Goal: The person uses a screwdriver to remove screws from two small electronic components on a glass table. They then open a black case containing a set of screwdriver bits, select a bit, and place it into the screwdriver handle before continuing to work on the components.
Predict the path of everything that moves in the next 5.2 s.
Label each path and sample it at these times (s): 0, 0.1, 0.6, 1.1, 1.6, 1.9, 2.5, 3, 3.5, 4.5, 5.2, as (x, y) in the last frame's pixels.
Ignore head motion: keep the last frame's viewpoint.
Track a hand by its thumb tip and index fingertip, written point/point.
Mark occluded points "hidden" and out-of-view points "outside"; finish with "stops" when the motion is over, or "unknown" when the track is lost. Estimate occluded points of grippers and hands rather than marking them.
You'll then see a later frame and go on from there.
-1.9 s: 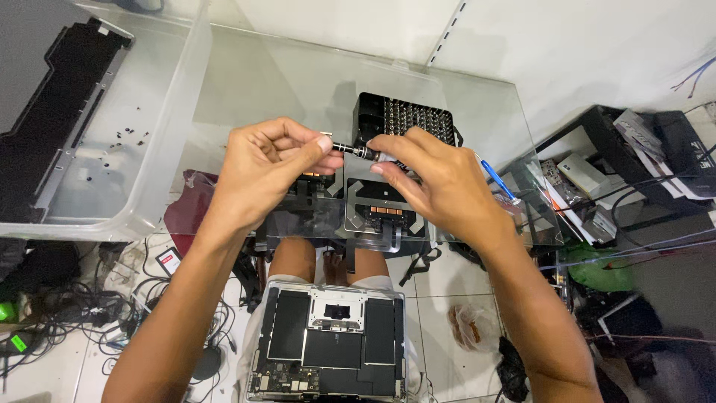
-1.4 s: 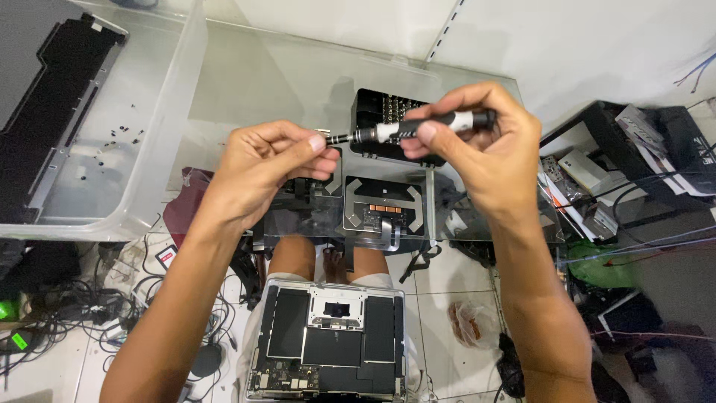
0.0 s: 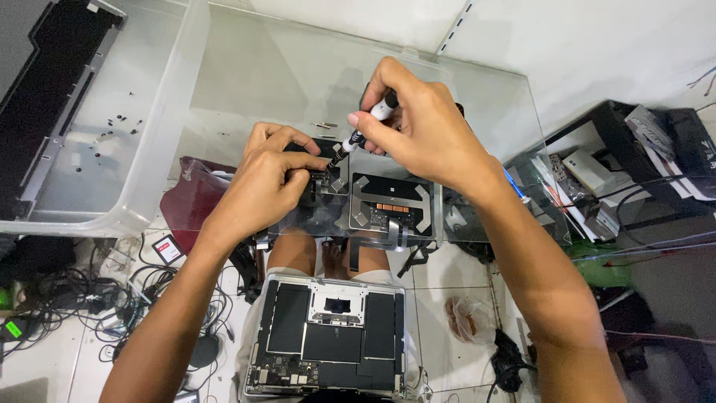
black and white precision screwdriver: (367, 127) (363, 126) (345, 123) (340, 128) (339, 119) (343, 120) (345, 126) (350, 127) (350, 124) (485, 170) (484, 179)
left hand: (299, 168)/(329, 168) (302, 169)/(327, 167) (300, 169)/(316, 174) (298, 170)/(313, 177) (298, 169)/(311, 178) (301, 171)/(320, 174) (297, 174)/(318, 171) (297, 174)/(318, 171) (296, 174)/(318, 172) (389, 196)/(423, 187) (405, 207)/(432, 202)
right hand: (354, 119)/(372, 111) (346, 123)/(363, 109) (336, 137)/(341, 119) (332, 144)/(337, 132) (333, 127)/(327, 111) (348, 130)/(331, 115) (353, 143)/(335, 110) (338, 117)/(347, 115) (323, 134)/(346, 113) (482, 171)/(491, 163) (477, 182)/(485, 173)

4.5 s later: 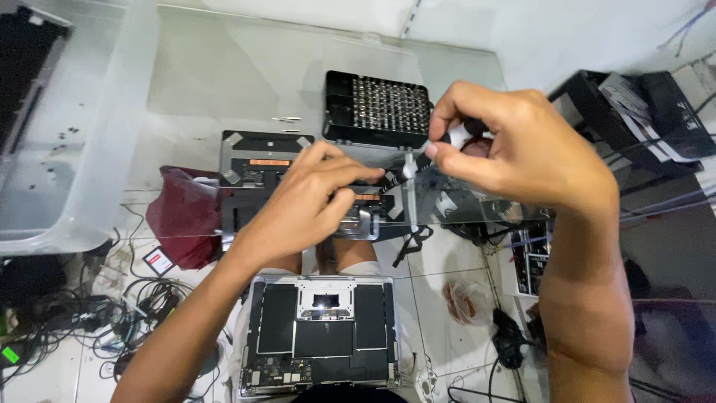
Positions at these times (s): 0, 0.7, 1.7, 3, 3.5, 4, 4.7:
black and white precision screwdriver: (436, 150) (441, 159) (424, 164) (405, 174) (414, 163) (410, 172) (414, 166)
left hand: (348, 185)/(383, 173) (368, 195)/(397, 188) (360, 199)/(381, 196) (365, 211)/(373, 207) stops
right hand: (434, 151)/(441, 142) (434, 163)/(441, 153) (426, 182)/(424, 155) (391, 155)/(450, 156) (418, 182)/(418, 154) (391, 164)/(445, 154) (393, 172)/(450, 160)

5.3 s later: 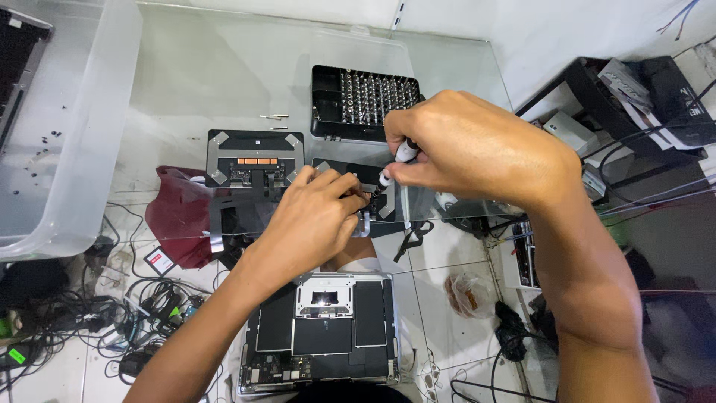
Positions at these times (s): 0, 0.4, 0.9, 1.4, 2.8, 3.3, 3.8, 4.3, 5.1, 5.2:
black and white precision screwdriver: (401, 159) (402, 159) (405, 121) (245, 110) (219, 111) (210, 114) (210, 114) (216, 117) (211, 120) (209, 119)
left hand: (354, 212)/(361, 207) (355, 213)/(361, 207) (315, 204)/(339, 189) (192, 175)/(228, 152) (186, 177)/(222, 156) (187, 175)/(224, 160) (186, 176)/(224, 157) (191, 180)/(225, 156) stops
right hand: (396, 176)/(407, 154) (395, 170)/(415, 154) (391, 131)/(413, 117) (238, 122)/(253, 106) (214, 117)/(225, 102) (201, 146)/(209, 122) (210, 118)/(195, 100) (174, 96)/(218, 96) (168, 121)/(215, 107) (223, 121)/(192, 95)

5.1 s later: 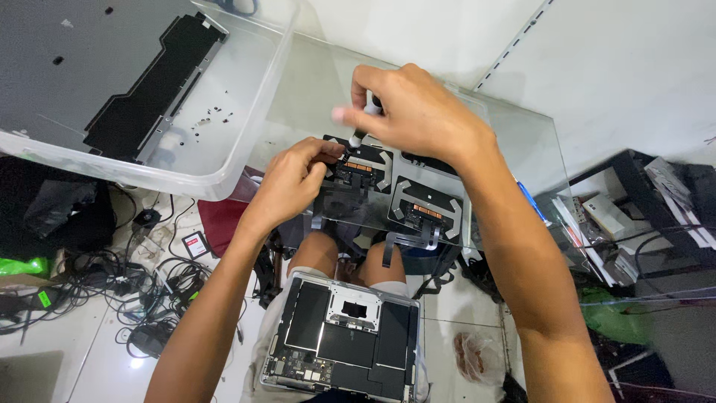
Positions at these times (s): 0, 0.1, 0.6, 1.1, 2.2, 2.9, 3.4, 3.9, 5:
black and white precision screwdriver: (365, 123) (366, 122) (372, 120) (441, 133) (479, 172) (473, 174) (458, 170) (453, 176) (454, 176)
left hand: (314, 166)/(341, 154) (315, 167)/(340, 155) (315, 167)/(343, 155) (331, 167)/(361, 150) (399, 200)/(430, 197) (398, 201)/(426, 198) (399, 203)/(420, 200) (399, 203)/(418, 200) (397, 203)/(402, 207)
right hand: (337, 117)/(370, 115) (376, 126)/(360, 103) (366, 120)/(372, 114) (439, 131)/(443, 126) (477, 169)/(482, 168) (472, 172)/(476, 168) (448, 168)/(473, 165) (438, 170)/(484, 171) (463, 185)/(459, 167)

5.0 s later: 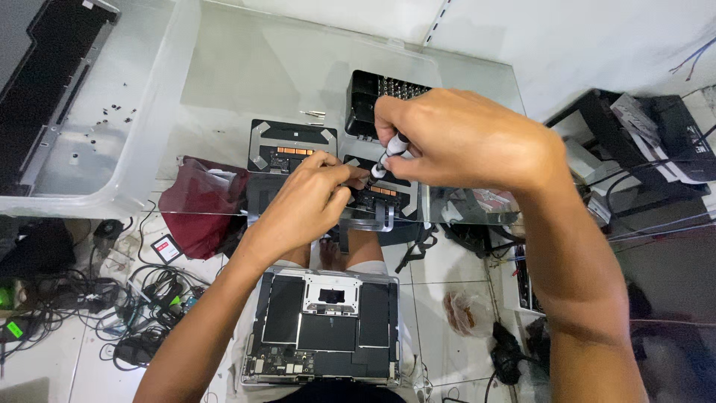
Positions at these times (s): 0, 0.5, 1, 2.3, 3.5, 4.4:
black and white precision screwdriver: (392, 152) (391, 151) (393, 152) (524, 111) (465, 137) hidden
left hand: (340, 188)/(348, 191) (341, 190)/(364, 179) (341, 191)/(347, 195) (346, 192)/(371, 173) (256, 142)/(273, 129) (267, 143)/(278, 130)
right hand: (402, 161)/(397, 141) (366, 150)/(429, 145) (401, 162)/(401, 143) (516, 109)/(522, 99) (457, 142)/(467, 126) (407, 124)/(403, 119)

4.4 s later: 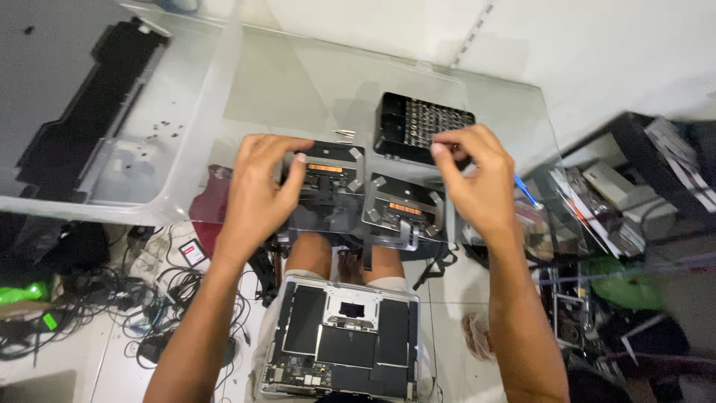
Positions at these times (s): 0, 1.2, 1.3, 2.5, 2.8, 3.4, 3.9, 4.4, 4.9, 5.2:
left hand: (301, 160)/(313, 148) (363, 149)/(367, 96) (372, 148)/(380, 91) (373, 144)/(391, 83) (390, 152)/(397, 83) (387, 165)/(405, 80) (384, 170)/(410, 83) (380, 172)/(410, 80) (388, 175)/(412, 82) (389, 174)/(412, 83)
right hand: (436, 145)/(433, 140) (412, 130)/(409, 123) (410, 133)/(405, 124) (414, 105)/(403, 109) (415, 143)/(406, 124) (425, 135)/(417, 129) (407, 145)/(403, 143) (401, 141)/(406, 134) (487, 92)/(480, 92) (476, 110)/(471, 108)

